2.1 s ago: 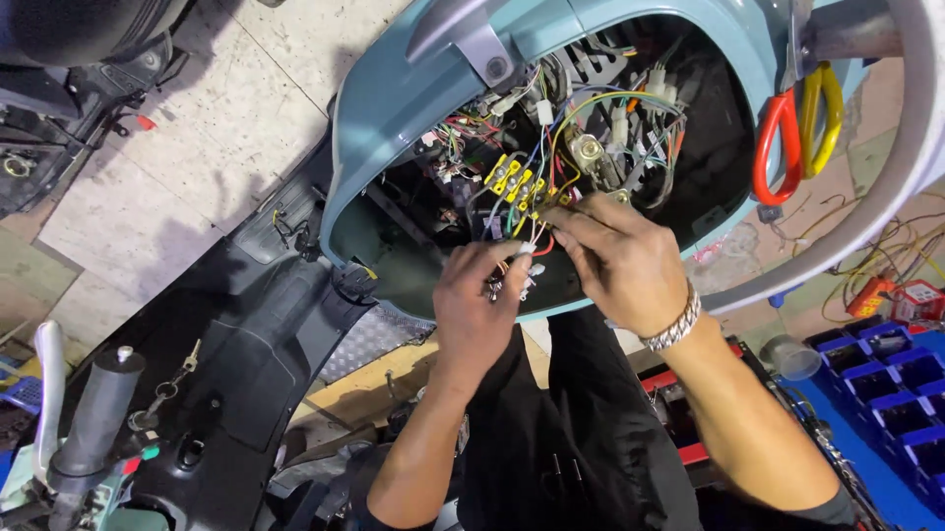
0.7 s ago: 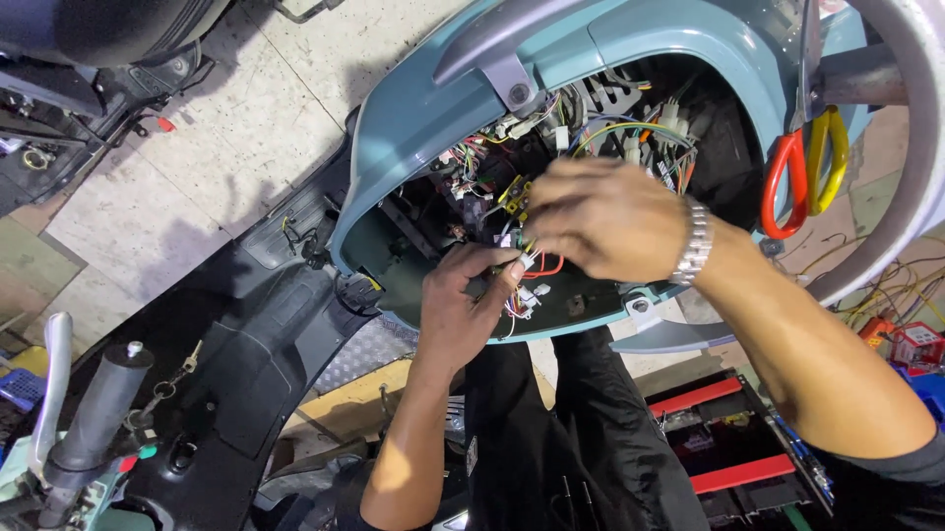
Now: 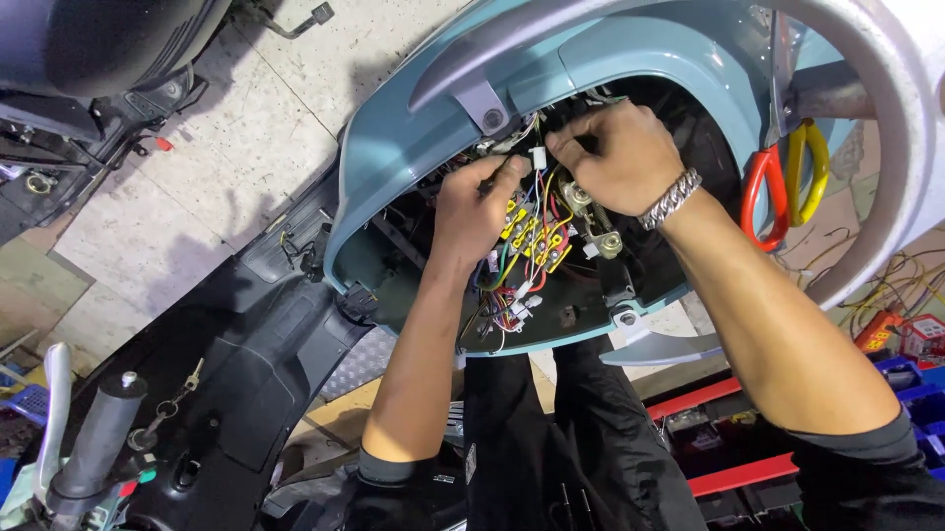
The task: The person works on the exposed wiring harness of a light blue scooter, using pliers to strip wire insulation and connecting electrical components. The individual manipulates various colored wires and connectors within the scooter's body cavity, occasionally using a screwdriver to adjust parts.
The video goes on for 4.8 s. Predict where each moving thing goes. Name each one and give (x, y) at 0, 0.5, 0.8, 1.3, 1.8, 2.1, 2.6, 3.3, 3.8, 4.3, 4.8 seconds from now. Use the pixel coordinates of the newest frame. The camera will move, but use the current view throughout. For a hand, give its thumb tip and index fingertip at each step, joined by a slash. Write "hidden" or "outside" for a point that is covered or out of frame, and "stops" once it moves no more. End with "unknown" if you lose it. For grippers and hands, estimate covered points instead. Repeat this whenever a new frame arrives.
short piece of thin dark wire: hidden hidden hidden hidden hidden hidden hidden hidden (450, 516) outside outside
left hand: (516, 157)/(524, 161) (527, 162)/(522, 160) (526, 159)/(525, 160) (528, 160)/(527, 162) (530, 159)/(527, 157) (472, 225)/(469, 203) (393, 354)/(396, 342) (363, 255)/(363, 257) (443, 508)/(438, 503) outside outside
right hand: (560, 142)/(552, 142) (555, 150)/(541, 139) (557, 155)/(539, 145) (555, 152)/(537, 147) (556, 158)/(541, 149) (574, 177)/(567, 142) (395, 460)/(388, 453) (413, 430)/(408, 421) outside/(456, 517) outside outside

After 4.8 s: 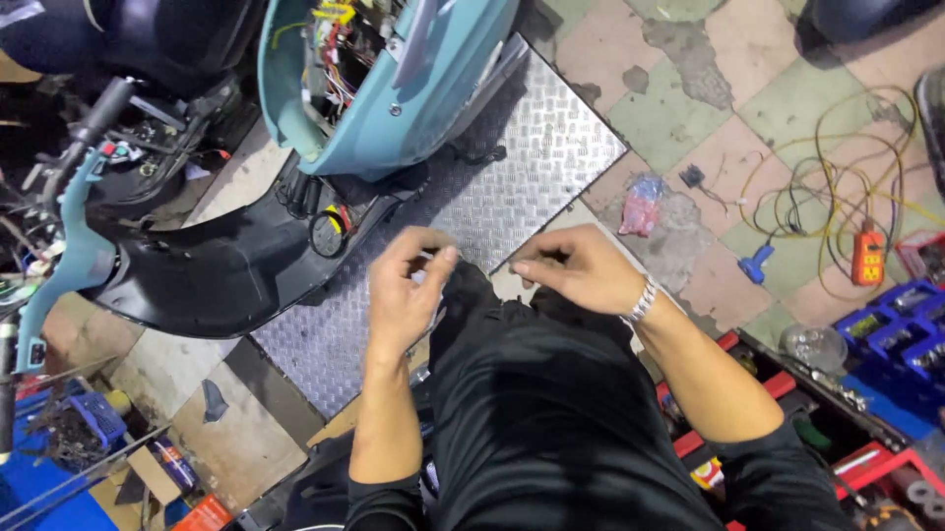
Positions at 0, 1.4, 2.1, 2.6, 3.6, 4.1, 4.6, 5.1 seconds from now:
short piece of thin dark wire: (499, 267) (501, 292) (501, 241) (465, 210) (257, 30) outside outside outside
wire bundle with white connectors: (352, 92) (352, 92) (352, 92) (352, 92) (352, 92) (352, 92) (352, 92) (352, 72)
left hand: (452, 244)/(453, 239) (523, 331)/(517, 323) (489, 271)/(475, 270) (428, 249)/(439, 249) (206, 8)/(209, 22) (240, 23)/(261, 40) (329, 8)/(328, 11) (324, 13)/(319, 9)
right hand: (519, 266)/(517, 277) (472, 261)/(468, 269) (540, 165)/(529, 174) (515, 132)/(508, 141) outside/(329, 8) outside (336, 2)/(341, 4) outside

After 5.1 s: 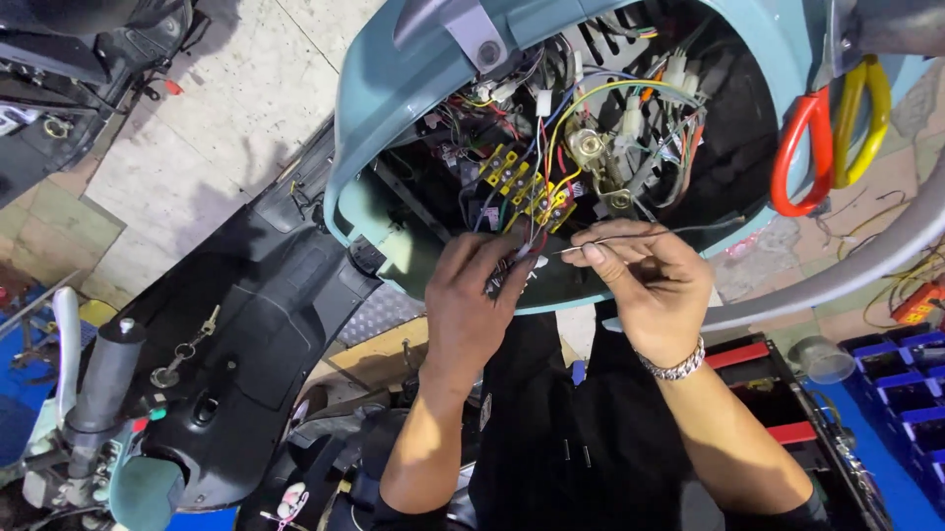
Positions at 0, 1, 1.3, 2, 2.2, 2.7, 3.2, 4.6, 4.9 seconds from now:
scissors with red and yellow handles: (830, 94) (830, 94) (830, 94) (830, 94) (830, 94) (831, 98) (674, 297) (759, 146) (808, 101)
short piece of thin dark wire: (650, 235) (608, 236) (607, 234) (656, 231) (630, 302) (529, 341) (584, 268) (625, 285) (619, 286)
wire bundle with white connectors: (520, 258) (526, 254) (524, 252) (525, 258) (533, 294) stops
left hand: (532, 256)/(521, 241) (517, 243)/(516, 228) (516, 241)/(517, 227) (546, 275)/(523, 238) (556, 306)/(554, 291) (540, 302)/(524, 285) (579, 274)/(576, 259) (597, 286)/(619, 257) (591, 287)/(599, 271)
right hand: (587, 247)/(592, 230) (547, 232)/(550, 221) (547, 231)/(547, 222) (574, 261)/(591, 250) (560, 317)/(575, 304) (815, 182)/(889, 87) (678, 420)/(647, 264) (736, 204)/(800, 133) (788, 163)/(849, 85)

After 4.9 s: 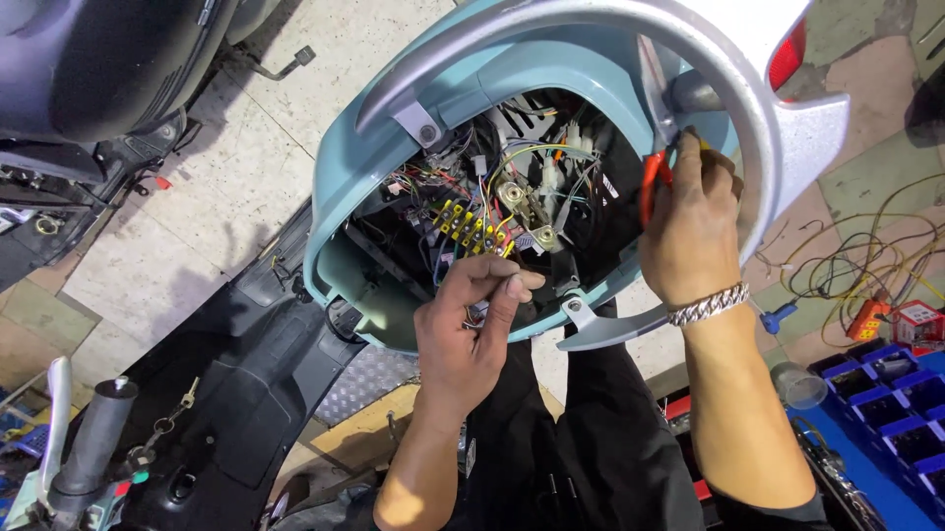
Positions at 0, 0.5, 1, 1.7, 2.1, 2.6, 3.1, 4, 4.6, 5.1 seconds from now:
short piece of thin dark wire: (534, 277) (527, 294) (501, 345) (473, 325) (547, 260) (543, 257) (535, 254) (499, 268) (522, 231) (507, 210)
wire bundle with white connectors: (475, 314) (475, 314) (475, 314) (475, 314) (464, 287) (480, 280) (482, 283) (483, 281) (481, 297) (481, 297)
left hand: (513, 280)/(519, 268) (509, 282)/(503, 276) (503, 349)/(496, 342) (435, 321)/(437, 319) (482, 292)/(462, 266) (477, 278)/(473, 264) (479, 278)/(472, 263) (478, 275)/(473, 264) (460, 245)/(453, 237) (465, 156)/(472, 171)
right hand: (662, 188)/(687, 131) (669, 187)/(701, 128) (499, 364)/(509, 361) (477, 349)/(479, 334) (521, 268)/(538, 261) (496, 264)/(508, 263) (494, 264)/(508, 263) (485, 266)/(492, 260) (511, 229)/(509, 219) (495, 206)/(503, 206)

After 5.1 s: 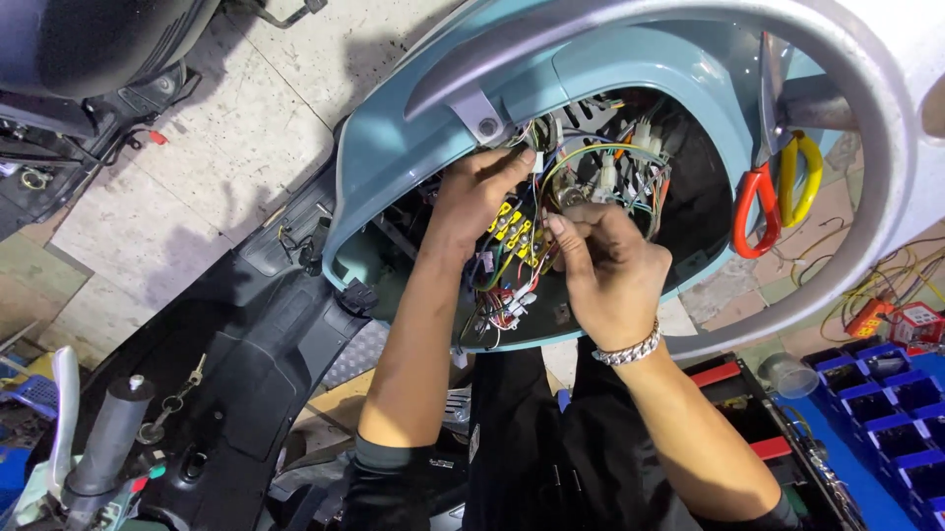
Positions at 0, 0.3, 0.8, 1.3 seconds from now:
short piece of thin dark wire: (569, 221) (547, 197) (535, 191) (531, 190)
right hand: (556, 216)/(565, 217) (548, 201)/(554, 209) (538, 200)/(544, 204) (538, 197)/(542, 201)

